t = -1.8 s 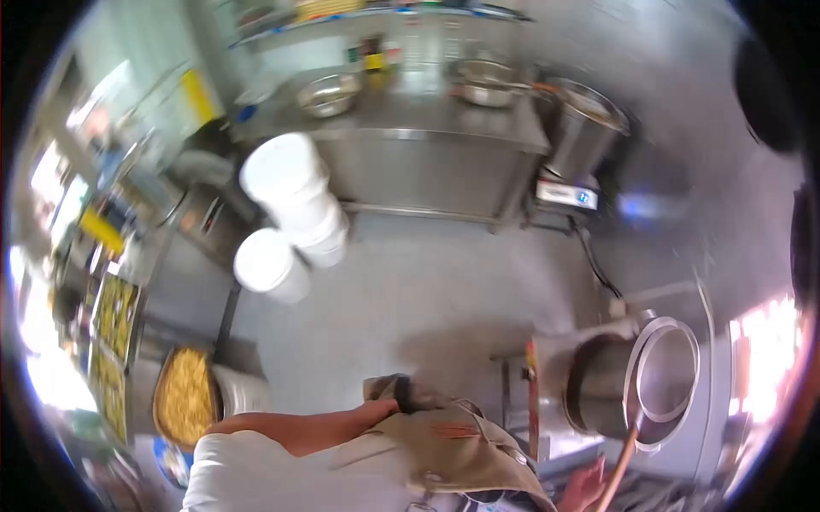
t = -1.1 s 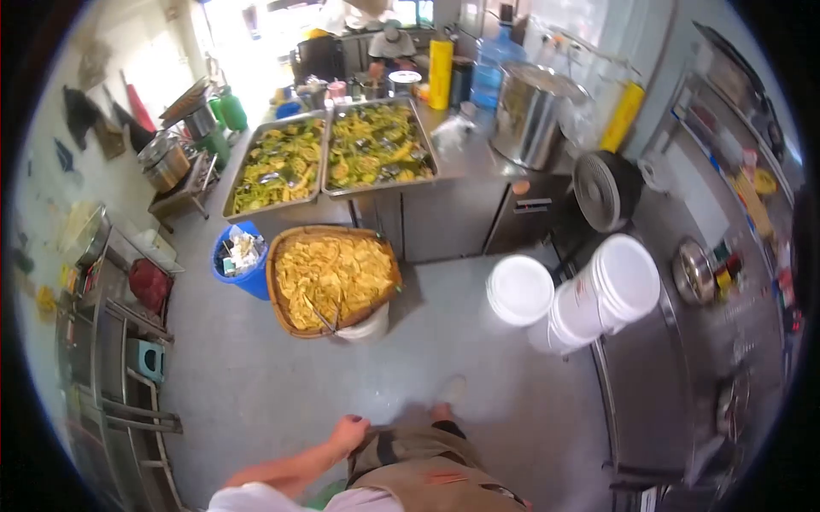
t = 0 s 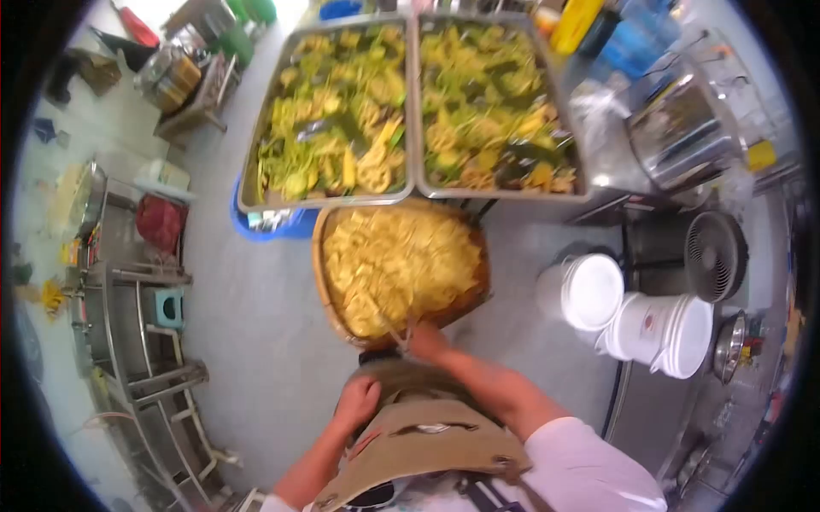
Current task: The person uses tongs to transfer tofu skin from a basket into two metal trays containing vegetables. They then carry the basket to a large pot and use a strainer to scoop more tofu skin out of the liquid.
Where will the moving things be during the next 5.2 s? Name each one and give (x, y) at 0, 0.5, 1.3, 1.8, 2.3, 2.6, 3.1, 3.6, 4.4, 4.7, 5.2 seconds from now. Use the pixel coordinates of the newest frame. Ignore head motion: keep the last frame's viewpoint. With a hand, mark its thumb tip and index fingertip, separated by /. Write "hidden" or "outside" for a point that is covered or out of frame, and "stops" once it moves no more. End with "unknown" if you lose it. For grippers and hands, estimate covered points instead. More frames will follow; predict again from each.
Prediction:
woven bamboo basket: (401, 271) (401, 271) (405, 273) (403, 276) (400, 276) (401, 282) (400, 278) (393, 306) (354, 288) (246, 158) (236, 121)
metal tongs with yellow tips: (396, 325) (397, 318) (439, 323) (448, 315) (466, 320) (476, 321) (493, 322) (496, 344) (526, 342) (449, 190) (353, 187)
pile of yellow tofu skin: (400, 266) (400, 266) (403, 269) (399, 270) (400, 270) (400, 279) (400, 275) (394, 303) (361, 272) (253, 134) (238, 117)
left hand: (376, 385)/(376, 386) (368, 271)/(371, 276) (367, 214)/(365, 199) (363, 207)/(360, 195) (361, 201)/(358, 191) (354, 209)/(351, 198) (361, 212)/(358, 201) (361, 237)/(342, 233) (289, 116)/(262, 131) outside/(193, 10) (249, 27)/(238, 28)
right hand: (403, 337)/(410, 335) (386, 329)/(390, 328) (443, 321)/(445, 318) (442, 324)/(446, 327) (448, 320)/(452, 327) (446, 315)/(454, 317) (460, 321)/(468, 318) (459, 353)/(468, 347) (455, 394)/(464, 375) (348, 246)/(360, 229) (254, 169)/(266, 162)

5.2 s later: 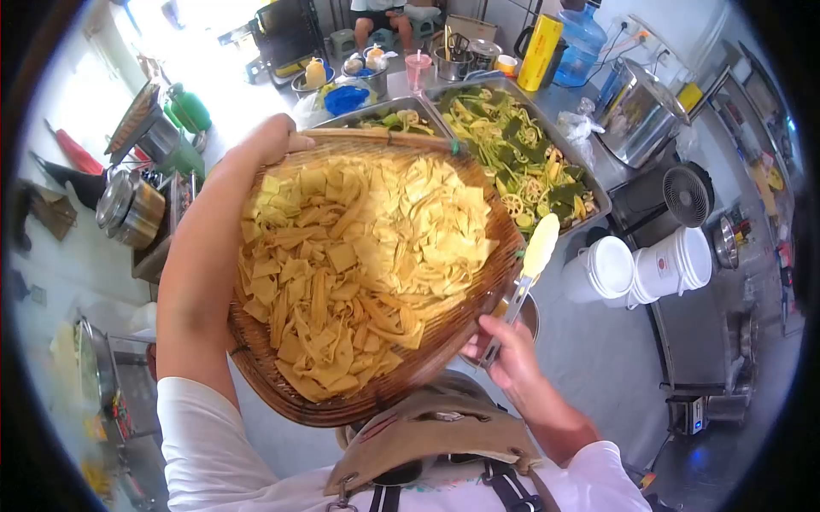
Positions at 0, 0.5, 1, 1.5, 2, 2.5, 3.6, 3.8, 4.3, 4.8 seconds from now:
woven bamboo basket: (365, 269) (366, 264) (347, 266) (340, 272) (338, 273) (335, 273) (322, 281) stops
metal tongs with yellow tips: (521, 288) (505, 261) (498, 223) (436, 223) (437, 227) (432, 189) (420, 209) (363, 229) (409, 184) (450, 189)
pile of yellow tofu skin: (359, 262) (366, 258) (346, 260) (344, 268) (340, 263) (338, 266) (331, 272) (333, 267) (341, 261) (344, 259)
left hand: (313, 142)/(287, 145) (302, 146)/(261, 160) (296, 140)/(255, 162) (292, 146)/(252, 161) (290, 147)/(249, 162) (284, 149)/(244, 165) (270, 160)/(231, 182) (282, 151)/(242, 171) (283, 144)/(243, 157) (267, 156)/(228, 170)
right hand: (486, 316)/(478, 303) (481, 293)/(471, 289) (516, 252)/(522, 207) (467, 268)/(452, 220) (470, 251)/(452, 214) (457, 216)/(454, 180) (437, 247)/(436, 202) (382, 259)/(382, 216) (416, 216)/(430, 178) (465, 214)/(476, 185)

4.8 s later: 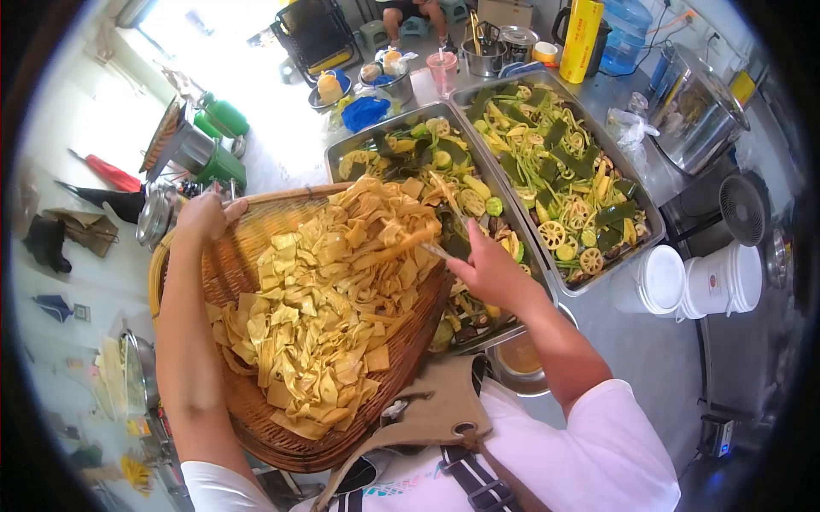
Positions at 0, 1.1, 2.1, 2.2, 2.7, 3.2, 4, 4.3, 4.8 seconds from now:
woven bamboo basket: (307, 320) (302, 318) (294, 322) (290, 326) (291, 332) (292, 326) (298, 323) (293, 325) (287, 326)
metal tongs with yellow tips: (438, 230) (449, 213) (434, 212) (450, 213) (460, 254) (479, 221) (438, 248) (412, 229) (373, 281)
pile of yellow tofu skin: (331, 301) (339, 299) (328, 304) (327, 307) (326, 316) (320, 308) (318, 317) (315, 319) (311, 322)
left hand: (245, 204)/(215, 219) (239, 206)/(209, 224) (224, 212)/(206, 224) (221, 216)/(198, 229) (211, 232)/(189, 251) (203, 235)/(184, 253) stops
right hand: (453, 263)/(474, 222) (453, 245)/(478, 209) (439, 244)/(465, 208) (454, 243)/(479, 205) (486, 282)/(500, 232) (495, 253)/(520, 211) (478, 276)/(474, 241) (435, 255)/(447, 235) (409, 303)/(410, 285)

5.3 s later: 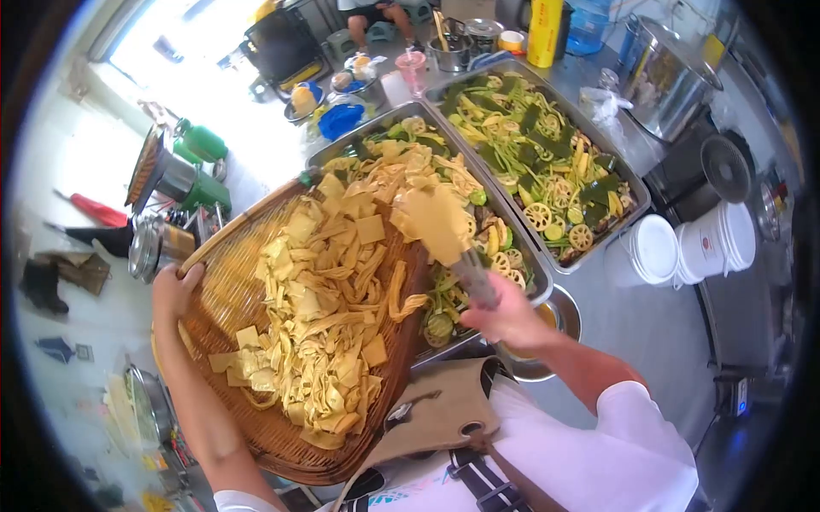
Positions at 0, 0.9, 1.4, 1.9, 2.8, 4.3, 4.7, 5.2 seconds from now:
woven bamboo basket: (292, 330) (289, 326) (321, 324) (351, 315) (367, 273) (327, 298) (323, 320) (190, 381)
metal tongs with yellow tips: (459, 256) (435, 318) (530, 351) (563, 331) (603, 286) (590, 320) (574, 327) (345, 392)
pile of yellow tofu skin: (320, 307) (315, 303) (345, 255) (393, 233) (455, 192) (505, 180) (515, 184) (529, 193)
left hand: (199, 267)/(183, 282) (198, 243)/(184, 257) (245, 99)/(208, 105) (303, 24)/(250, 24) (292, 2)/(245, 13) (197, 81)/(166, 101) (203, 133)/(174, 157) (69, 267)/(63, 291)
right hand: (463, 316)/(466, 282) (394, 368)/(408, 356) (466, 380)/(469, 372) (507, 364)/(506, 362) (547, 331)/(544, 332) (515, 361)/(515, 362) (500, 373)/(505, 370) (314, 459)/(319, 422)

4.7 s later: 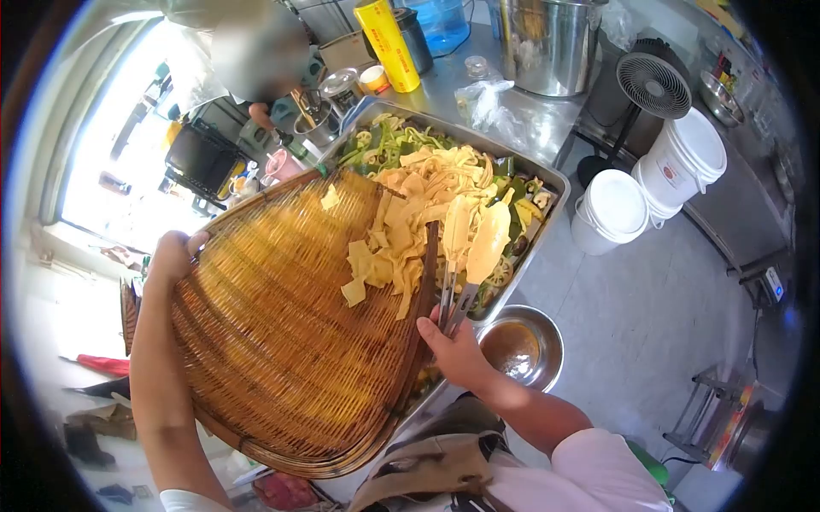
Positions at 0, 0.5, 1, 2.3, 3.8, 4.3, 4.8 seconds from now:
woven bamboo basket: (297, 320) (224, 399) (204, 413) (174, 422) (196, 445) (221, 477) (327, 495)
metal tongs with yellow tips: (464, 271) (331, 377) (342, 400) (290, 405) (268, 363) (352, 354) (589, 444)
pile of yellow tofu skin: (423, 205) (443, 197) stops
left hand: (203, 236)/(187, 255) (118, 342)/(114, 362) (109, 307)/(98, 326) (88, 331)/(74, 323) (122, 381)/(106, 377) (120, 449)/(112, 450) outside
right hand: (420, 320)/(430, 322) (318, 430)/(322, 409) (318, 451)/(325, 444) (322, 430)/(336, 408) (294, 391)/(310, 380) (362, 380)/(373, 391) (585, 467)/(576, 469)

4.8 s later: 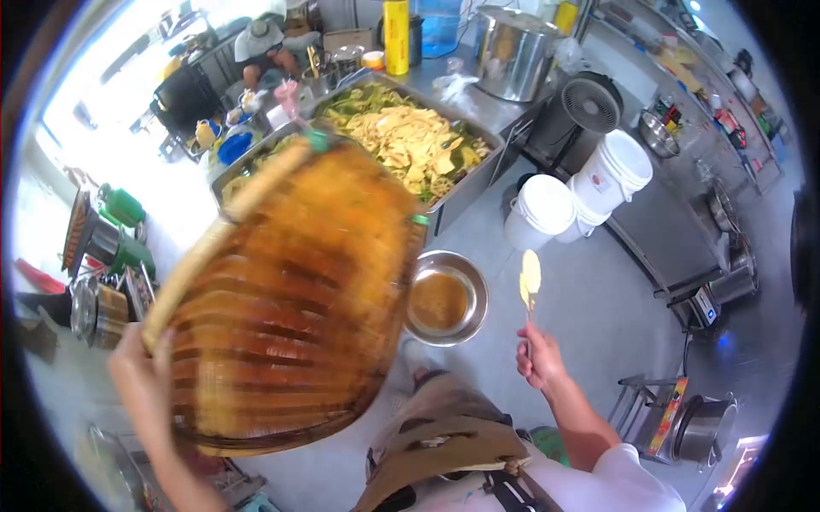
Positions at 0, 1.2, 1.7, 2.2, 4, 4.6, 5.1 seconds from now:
woven bamboo basket: (288, 301) (435, 300) (455, 282) stops
metal tongs with yellow tips: (529, 301) (596, 392) (594, 385) (603, 391) (626, 303) (577, 192) (484, 121)
left hand: (162, 333)/(148, 338) (387, 296)/(377, 302) (461, 291)/(450, 290) (576, 362)/(563, 366) (630, 307)/(629, 313) (613, 225)/(603, 215) (536, 251)/(537, 259)
right hand: (531, 324)/(521, 335) (595, 400)/(592, 412) (591, 393)/(587, 409) (598, 401)/(589, 416) (653, 330)/(649, 332) (592, 209)/(581, 214) (503, 121)/(489, 122)

